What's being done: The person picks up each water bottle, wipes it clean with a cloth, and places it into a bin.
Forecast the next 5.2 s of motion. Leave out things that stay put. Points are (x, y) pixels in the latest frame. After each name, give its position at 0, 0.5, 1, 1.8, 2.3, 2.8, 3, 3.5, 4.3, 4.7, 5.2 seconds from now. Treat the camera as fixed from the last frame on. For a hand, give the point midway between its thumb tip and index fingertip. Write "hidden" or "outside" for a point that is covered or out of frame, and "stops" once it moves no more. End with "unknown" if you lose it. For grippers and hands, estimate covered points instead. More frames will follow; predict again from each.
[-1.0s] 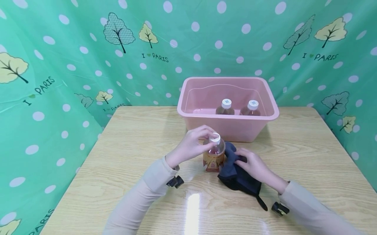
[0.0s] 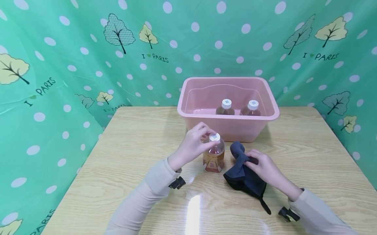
dark gray cloth: (244, 174) (244, 174) (244, 174) (241, 171) (236, 164) (232, 161) (231, 162) (231, 166) (236, 175) (234, 171) (232, 163)
right hand: (243, 161) (243, 161) (243, 162) (242, 157) (238, 150) (233, 148) (231, 148) (230, 152) (228, 160) (229, 156) (231, 149)

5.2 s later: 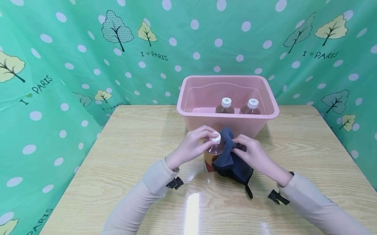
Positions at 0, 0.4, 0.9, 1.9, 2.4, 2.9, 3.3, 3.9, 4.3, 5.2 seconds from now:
dark gray cloth: (232, 162) (232, 162) (231, 164) (236, 174) (232, 167) (232, 162) (231, 161) (232, 165) (233, 169) (236, 173)
right hand: (231, 147) (231, 147) (231, 150) (228, 158) (230, 152) (231, 147) (231, 148) (230, 150) (229, 153) (228, 156)

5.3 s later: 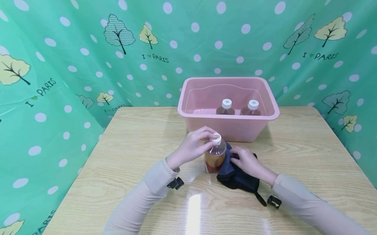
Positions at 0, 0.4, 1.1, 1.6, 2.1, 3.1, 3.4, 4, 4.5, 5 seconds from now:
dark gray cloth: (237, 174) (238, 174) (243, 174) (245, 174) (244, 174) (241, 172) (239, 170) (236, 161) (233, 159) (232, 163)
right hand: (228, 157) (230, 158) (241, 161) (244, 162) (243, 161) (241, 160) (240, 157) (237, 148) (233, 146) (231, 149)

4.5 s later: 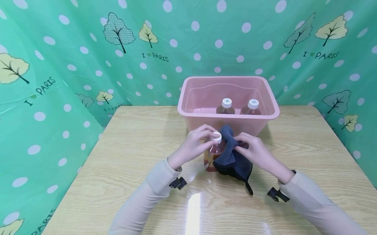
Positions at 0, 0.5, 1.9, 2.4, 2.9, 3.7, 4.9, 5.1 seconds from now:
dark gray cloth: (233, 159) (232, 162) (236, 173) (232, 165) (232, 162) (232, 166) (236, 174) (234, 171)
right hand: (233, 145) (231, 149) (229, 157) (231, 150) (231, 148) (230, 152) (229, 158) (229, 156)

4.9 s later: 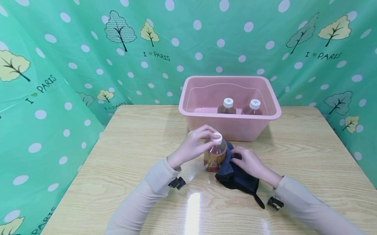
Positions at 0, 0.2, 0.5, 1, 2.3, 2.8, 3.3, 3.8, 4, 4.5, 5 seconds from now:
white-capped bottle of amber drink: (215, 154) (215, 154) (215, 154) (214, 154) (215, 154) (215, 154) (215, 154) (215, 154) (214, 154) (212, 150) (210, 133)
dark gray cloth: (237, 174) (235, 171) (233, 168) (232, 162) (234, 170) (237, 173) (238, 174) (240, 174) (242, 174) (248, 175) (251, 177)
left hand: (218, 142) (218, 142) (218, 142) (218, 142) (218, 142) (218, 142) (217, 142) (217, 142) (217, 141) (214, 134) (209, 112)
right hand: (230, 158) (230, 156) (232, 153) (232, 148) (230, 154) (229, 157) (229, 157) (232, 159) (236, 160) (243, 161) (246, 163)

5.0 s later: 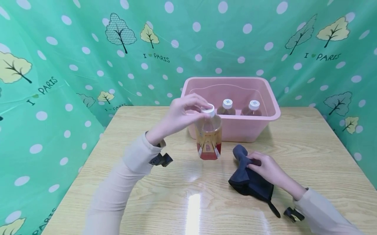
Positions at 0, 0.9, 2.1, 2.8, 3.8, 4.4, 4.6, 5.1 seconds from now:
white-capped bottle of amber drink: (209, 134) (203, 96) (201, 90) (202, 100) (201, 107) stops
left hand: (208, 113) (206, 65) (202, 64) (204, 80) (203, 95) (202, 100) stops

